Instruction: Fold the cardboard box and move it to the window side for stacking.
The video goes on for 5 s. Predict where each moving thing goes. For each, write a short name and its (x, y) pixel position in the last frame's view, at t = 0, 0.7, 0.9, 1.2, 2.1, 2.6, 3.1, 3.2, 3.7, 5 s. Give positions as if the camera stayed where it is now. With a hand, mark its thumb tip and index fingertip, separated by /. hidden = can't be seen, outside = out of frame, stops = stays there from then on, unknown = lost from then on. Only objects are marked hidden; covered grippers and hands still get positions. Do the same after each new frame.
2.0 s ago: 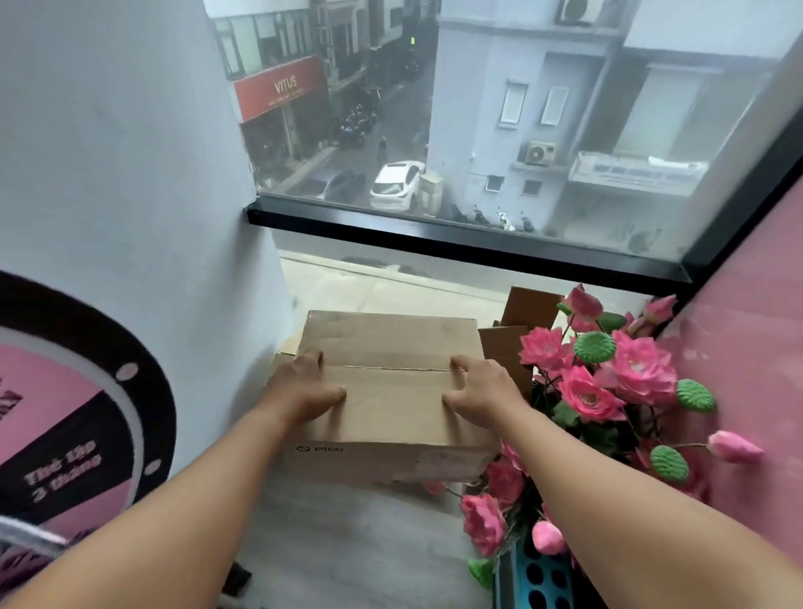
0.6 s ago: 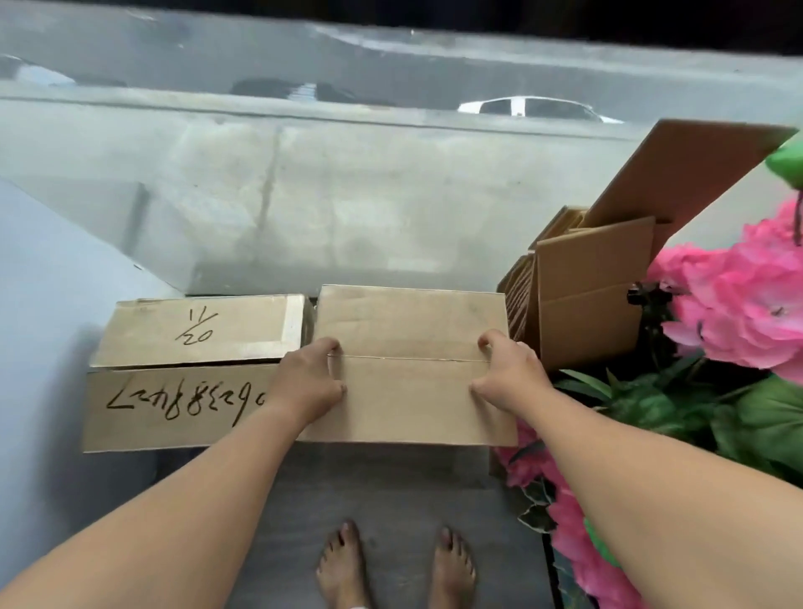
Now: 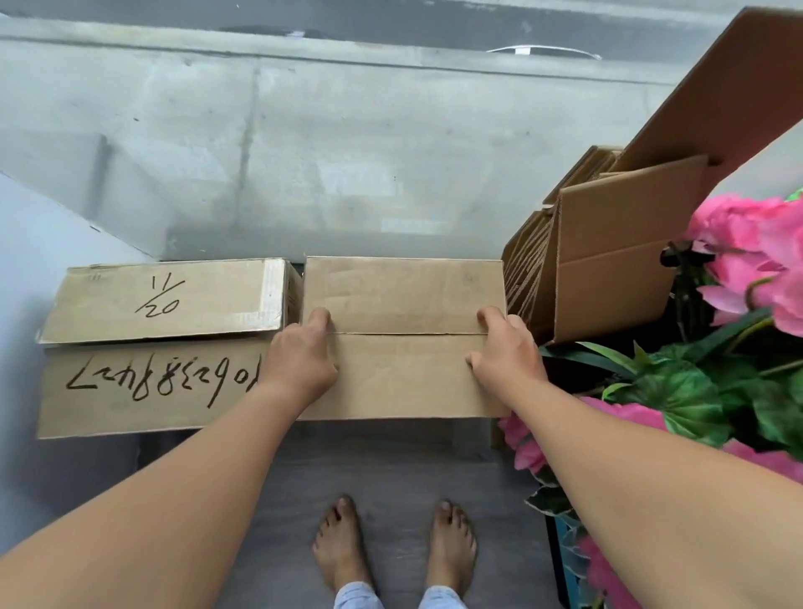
left hand: (330, 358)/(324, 327) (380, 308)/(343, 274) (555, 148)/(453, 108) unknown
right hand: (470, 352)/(479, 320) (509, 295)/(531, 265) (753, 191)/(712, 170) unknown

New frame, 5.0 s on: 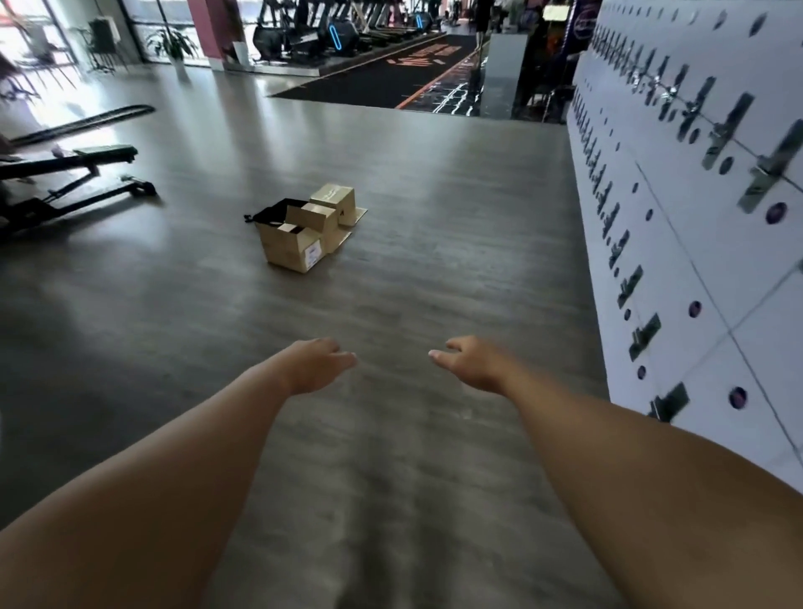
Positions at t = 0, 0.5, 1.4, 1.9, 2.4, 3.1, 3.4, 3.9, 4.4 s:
left hand: (354, 355)/(342, 362) (353, 239)/(345, 249) (363, 156)/(355, 164) (363, 132)/(358, 140) (371, 111)/(365, 120) (344, 119)/(338, 128) (339, 128)/(333, 137) (330, 176)/(326, 182) (320, 199)/(316, 205)
right hand: (426, 353)/(447, 342) (395, 231)/(412, 234) (386, 153)/(396, 159) (385, 124)/(392, 129) (388, 110)/(393, 116) (359, 110)/(361, 117) (350, 124)/(350, 130) (342, 168)/(343, 172) (334, 190)/(337, 189)

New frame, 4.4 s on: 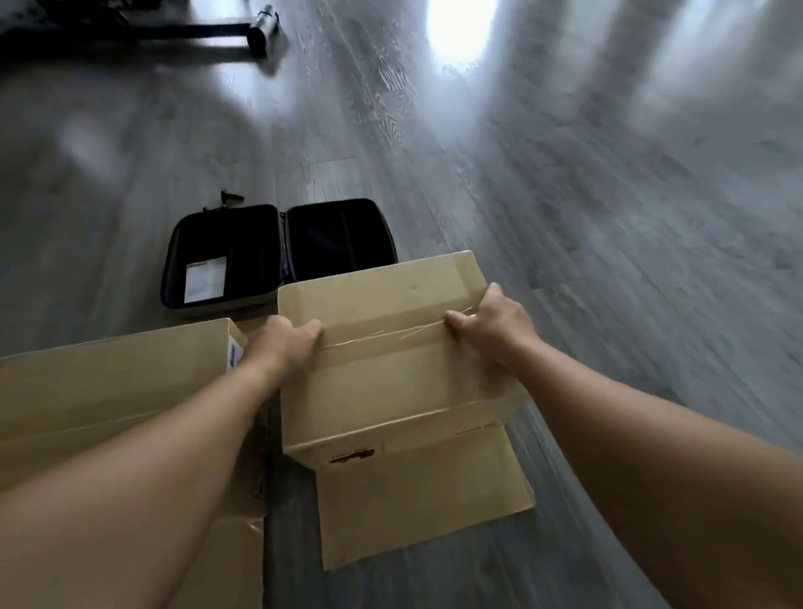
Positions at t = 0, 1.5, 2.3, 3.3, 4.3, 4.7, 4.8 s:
brown PICO cardboard box: (391, 370) (547, 312) (544, 277) (527, 317) (529, 312) stops
left hand: (318, 322)/(291, 331) (473, 191)/(440, 222) (456, 334)/(450, 280) (431, 332)/(439, 335) (526, 373)/(543, 340) (506, 356)/(509, 326) (499, 343)/(495, 319)
right hand: (446, 310)/(480, 304) (739, 213)/(765, 232) (646, 369)/(698, 302) (684, 383)/(663, 375) (555, 375)/(548, 363) (548, 369)/(563, 327) (554, 363)/(575, 317)

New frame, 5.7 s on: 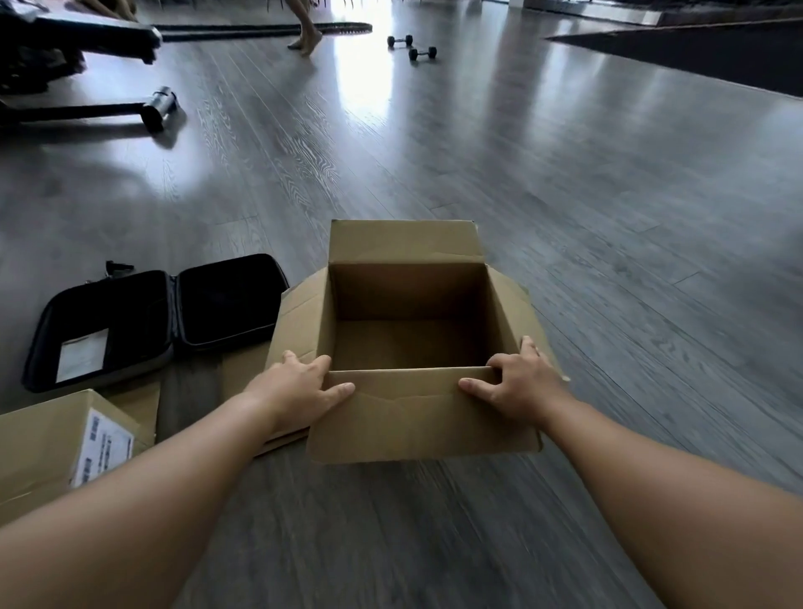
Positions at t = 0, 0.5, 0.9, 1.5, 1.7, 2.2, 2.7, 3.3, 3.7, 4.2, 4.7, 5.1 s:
brown PICO cardboard box: (409, 342) (474, 337) (501, 336) (512, 327) (512, 327) (512, 327) (512, 327) (512, 327) (512, 327) (512, 327) (512, 327) (495, 330)
flat cardboard sheets: (251, 374) (251, 374) (251, 374) (251, 374) (251, 374) (299, 382) (292, 402) (243, 366) (220, 310) (382, 274) (511, 325) (501, 335)
left hand: (353, 384)/(328, 365) (406, 369)/(378, 331) (431, 361)/(403, 321) (293, 381)/(282, 353) (239, 416)/(230, 407) (242, 440)/(232, 432) (228, 447)/(223, 442) (200, 452)/(167, 421) (164, 397)/(116, 385) (343, 340)/(311, 312) (452, 363)/(436, 342) (439, 366)/(438, 321)
right hand: (462, 379)/(487, 368) (533, 377)/(564, 366) (562, 377)/(599, 352) (349, 385)/(355, 338) (314, 408)/(325, 371) (342, 409)/(365, 384) (346, 412)/(362, 392) (294, 413)/(322, 387) (281, 361)/(310, 342) (447, 340)/(469, 304) (568, 375)/(599, 346) (551, 370)/(580, 346)

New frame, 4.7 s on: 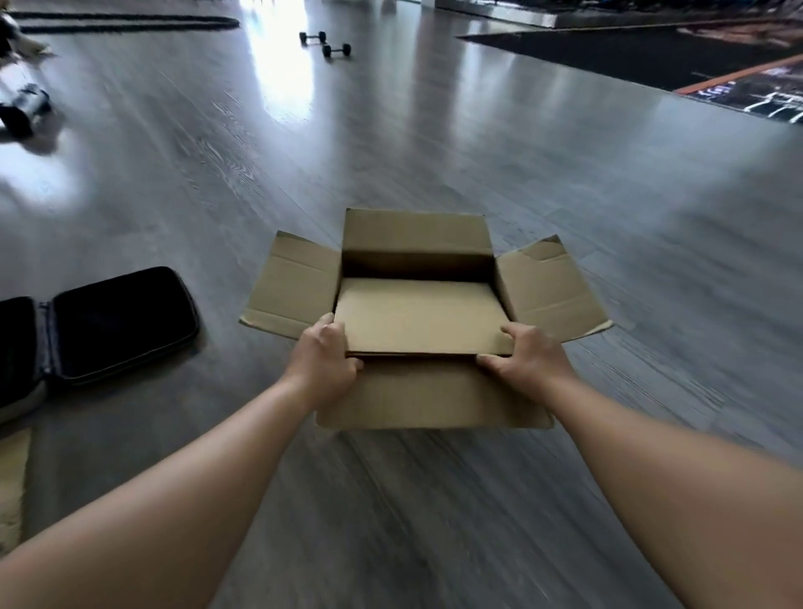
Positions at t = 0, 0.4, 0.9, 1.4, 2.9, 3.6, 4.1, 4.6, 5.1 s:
brown PICO cardboard box: (420, 320) (413, 323) (388, 325) (316, 332) (321, 323) (321, 332) (332, 362) (364, 376) (356, 382)
flat cardboard sheets: (420, 316) (412, 327) (381, 329) (381, 329) hidden hidden hidden hidden hidden
left hand: (362, 362)/(345, 342) (349, 366)/(346, 321) (314, 366)/(307, 371) (218, 388)/(221, 382) (183, 392)/(225, 354) (196, 351)/(194, 358) (235, 370)/(235, 338) (264, 369)/(272, 336) (261, 370)/(265, 350)
right hand: (475, 359)/(503, 327) (460, 356)/(487, 329) (427, 362)/(449, 342) (358, 385)/(372, 347) (407, 370)/(395, 333) (403, 328)/(404, 288) (410, 335)/(417, 326) (425, 320)/(453, 300) (432, 340)/(439, 299)

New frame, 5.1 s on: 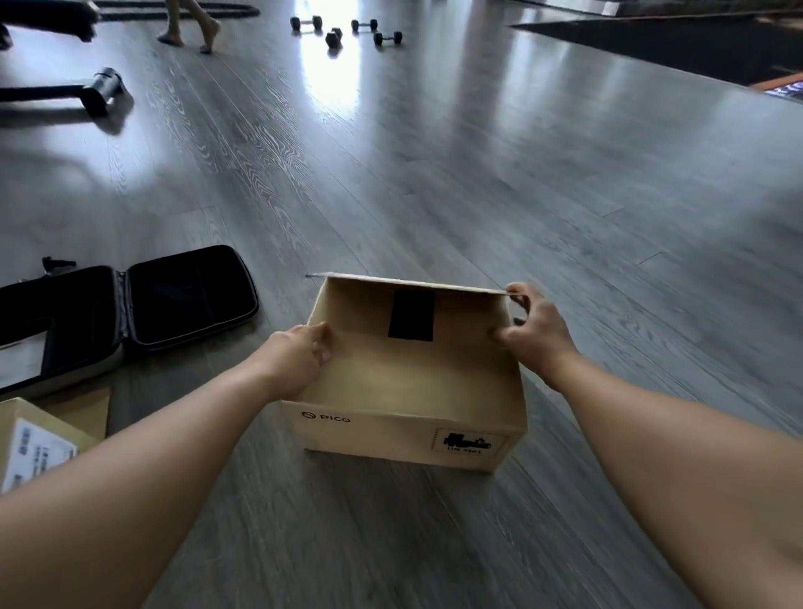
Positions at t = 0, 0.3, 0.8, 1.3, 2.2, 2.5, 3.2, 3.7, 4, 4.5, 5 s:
brown PICO cardboard box: (406, 370) (401, 368) (398, 363) (325, 339) hidden hidden hidden hidden hidden hidden hidden
left hand: (325, 350)/(327, 331) (322, 355)/(303, 341) (336, 346)/(327, 314) (263, 328)/(242, 300) unknown
right hand: (494, 334)/(502, 293) (465, 362)/(489, 318) (450, 353)/(474, 316) (373, 324)/(403, 283) unknown

